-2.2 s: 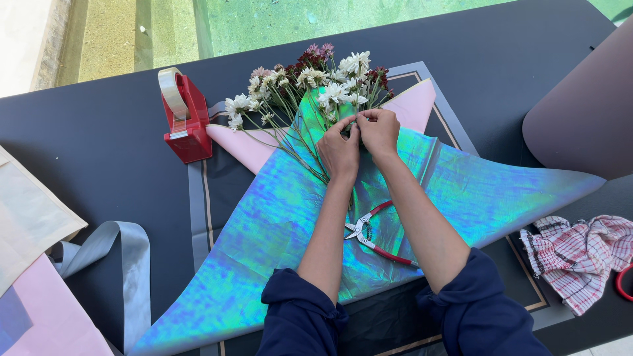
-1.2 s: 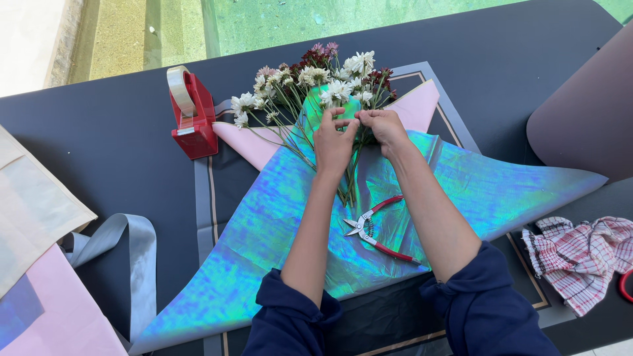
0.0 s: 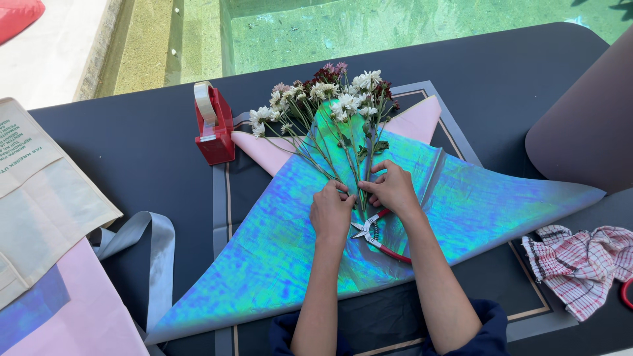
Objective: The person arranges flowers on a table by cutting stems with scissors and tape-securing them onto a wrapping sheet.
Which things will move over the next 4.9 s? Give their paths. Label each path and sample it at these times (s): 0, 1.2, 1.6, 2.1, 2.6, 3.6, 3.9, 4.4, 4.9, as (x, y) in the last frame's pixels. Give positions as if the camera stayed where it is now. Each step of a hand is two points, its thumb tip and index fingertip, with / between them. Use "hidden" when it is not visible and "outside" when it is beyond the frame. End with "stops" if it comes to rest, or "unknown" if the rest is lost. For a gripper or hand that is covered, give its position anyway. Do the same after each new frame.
strip of clear tape: hidden hidden hidden hidden hidden (205, 134) (207, 143) (211, 141) (255, 137)
left hand: (353, 199)/(346, 194) (356, 199)/(352, 193) (356, 194)/(351, 187) (345, 190)/(341, 184) (194, 170)/(192, 163) (206, 147)/(197, 133) (197, 150)/(196, 148) (213, 142)/(201, 147) (239, 140)/(224, 136)
right hand: (360, 185)/(372, 174) (370, 189)/(365, 182) (374, 184)/(363, 178) (365, 171)/(367, 168) (210, 134)/(217, 135) (203, 135)/(207, 140) (210, 143)/(215, 142) (213, 142)/(217, 141) (262, 128)/(264, 123)

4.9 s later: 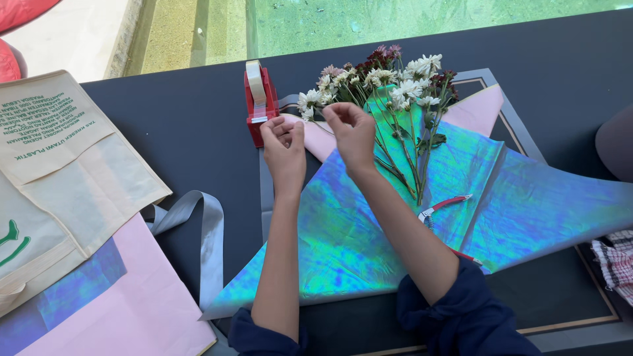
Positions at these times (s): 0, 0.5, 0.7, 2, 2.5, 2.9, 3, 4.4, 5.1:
strip of clear tape: (315, 122) (422, 187) (424, 188) (421, 177) stops
left hand: (299, 124)/(283, 120) (414, 187)/(412, 181) (417, 189)/(415, 182) (412, 177)/(402, 175) (404, 176)/(408, 179) (410, 180)/(410, 182) (408, 180)/(409, 182) (414, 177)/(413, 174) (416, 179)/(418, 175)
right hand: (323, 113)/(325, 107) (430, 191)/(436, 163) (432, 192)/(440, 162) (432, 175)/(434, 164) (425, 173)/(422, 170) (423, 173)/(420, 171) (422, 175)/(422, 169) (430, 179)/(427, 177) (420, 172)/(420, 176)

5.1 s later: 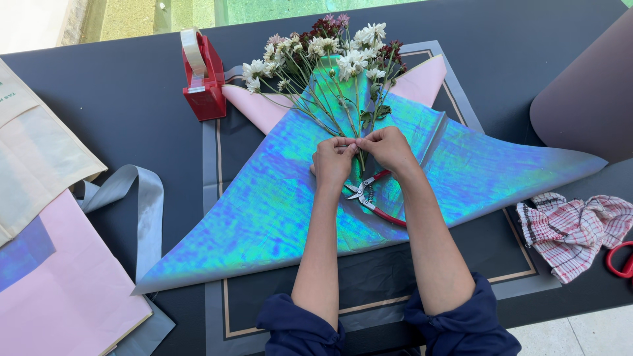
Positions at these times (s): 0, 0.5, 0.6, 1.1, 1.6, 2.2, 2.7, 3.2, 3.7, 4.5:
left hand: (352, 148)/(355, 144) (352, 141)/(358, 147) (354, 142)/(358, 146) (354, 143)/(355, 147) (355, 140)/(357, 142) (349, 143)/(340, 136) (353, 149)/(352, 142) (358, 149)/(356, 143) (364, 158)/(336, 136) (392, 124)/(388, 112)
right hand: (359, 142)/(360, 147) (360, 142)/(362, 147) (362, 142)/(362, 147) (363, 143)/(359, 144) (364, 140)/(360, 142) (365, 144)/(365, 136) (362, 134)/(359, 136) (364, 131)/(367, 135) (364, 145)/(365, 147) (440, 133)/(432, 120)

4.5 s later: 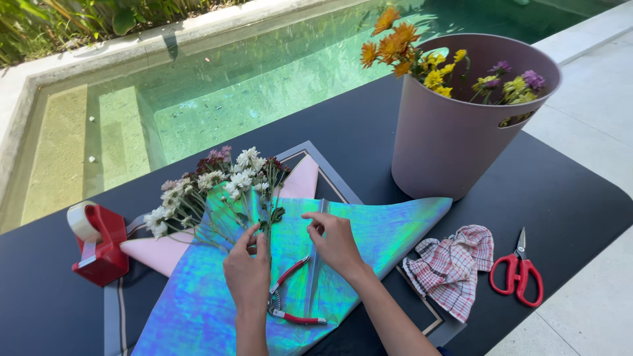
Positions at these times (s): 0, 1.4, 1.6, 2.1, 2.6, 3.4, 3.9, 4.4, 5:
orange chrysanthemum stem: (401, 51) (444, 46) (485, 23) (472, 23) (463, 10) outside outside outside outside
left hand: (261, 236)/(260, 225) (437, 52)/(435, 46) (432, 57)/(436, 46) (473, 58)/(464, 62) (460, 42)/(461, 42) (488, 66)/(483, 48) (488, 21)/(487, 5) (462, 42)/(463, 33) (536, 45)/(519, 35)
right hand: (309, 226)/(300, 218) (445, 60)/(450, 46) (496, 37)/(497, 22) (477, 22)/(479, 27) (483, 55)/(489, 43) (512, 8)/(497, 33) (493, 42)/(504, 19) (513, 27)/(504, 26) outside

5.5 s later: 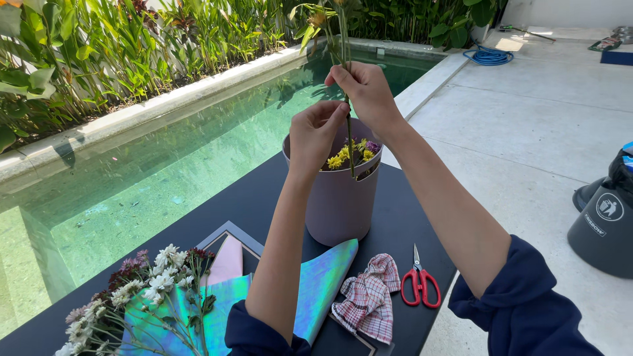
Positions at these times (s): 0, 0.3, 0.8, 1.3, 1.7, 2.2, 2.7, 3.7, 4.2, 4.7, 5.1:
orange chrysanthemum stem: (343, 54) (347, 144) (426, 251) (497, 306) (472, 308) (464, 310) (462, 309) (463, 310) (457, 302) (455, 303) (416, 274)
left hand: (347, 107)/(349, 107) (350, 179)/(357, 180) (455, 299)/(448, 289) (528, 345)/(530, 339) (506, 334)/(502, 326) (494, 328)/(493, 325) (495, 327)/(493, 323) (504, 331)/(502, 329) (495, 316)/(492, 315) (493, 318)/(489, 316) (454, 284)/(453, 282)
right hand: (332, 66)/(328, 89) (336, 161)/(330, 179) (433, 276)/(431, 272) (519, 338)/(525, 333) outside outside outside (524, 352)/(515, 350) outside (532, 343)/(524, 335) (494, 319)/(479, 325)

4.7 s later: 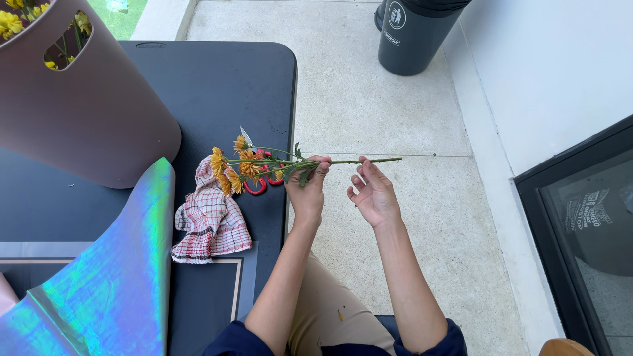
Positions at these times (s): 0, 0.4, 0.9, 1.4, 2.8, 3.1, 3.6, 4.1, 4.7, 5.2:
orange chrysanthemum stem: (294, 164) (232, 159) (112, 192) (162, 169) (219, 159) (221, 159) (220, 161) (173, 174) (84, 226) (82, 226)
red-handled scissors: (259, 170) (254, 169) (248, 167) (320, 168) (359, 184) (359, 184) (355, 186) (304, 183) (233, 159) (227, 180)
red and white checkered cloth: (211, 216) (211, 216) (211, 216) (211, 216) (211, 216) (211, 216) (211, 216) (211, 216) (211, 216) (268, 178)
left hand: (329, 159)/(326, 158) (276, 147)/(274, 145) (153, 168)/(154, 166) (199, 152)/(200, 152) (253, 151)/(254, 150) (255, 152)/(256, 151) (256, 152)/(256, 151) (210, 160)/(212, 157) (116, 205)/(119, 199) (121, 203)/(123, 198)
right hand: (365, 161)/(359, 158) (330, 159)/(321, 172) (253, 182)/(255, 163) (304, 181)/(313, 154) (353, 180)/(347, 178) (352, 180)/(346, 179) (347, 183)/(343, 183) (296, 200)/(313, 183) (239, 170)/(239, 153) (271, 178)/(281, 161)

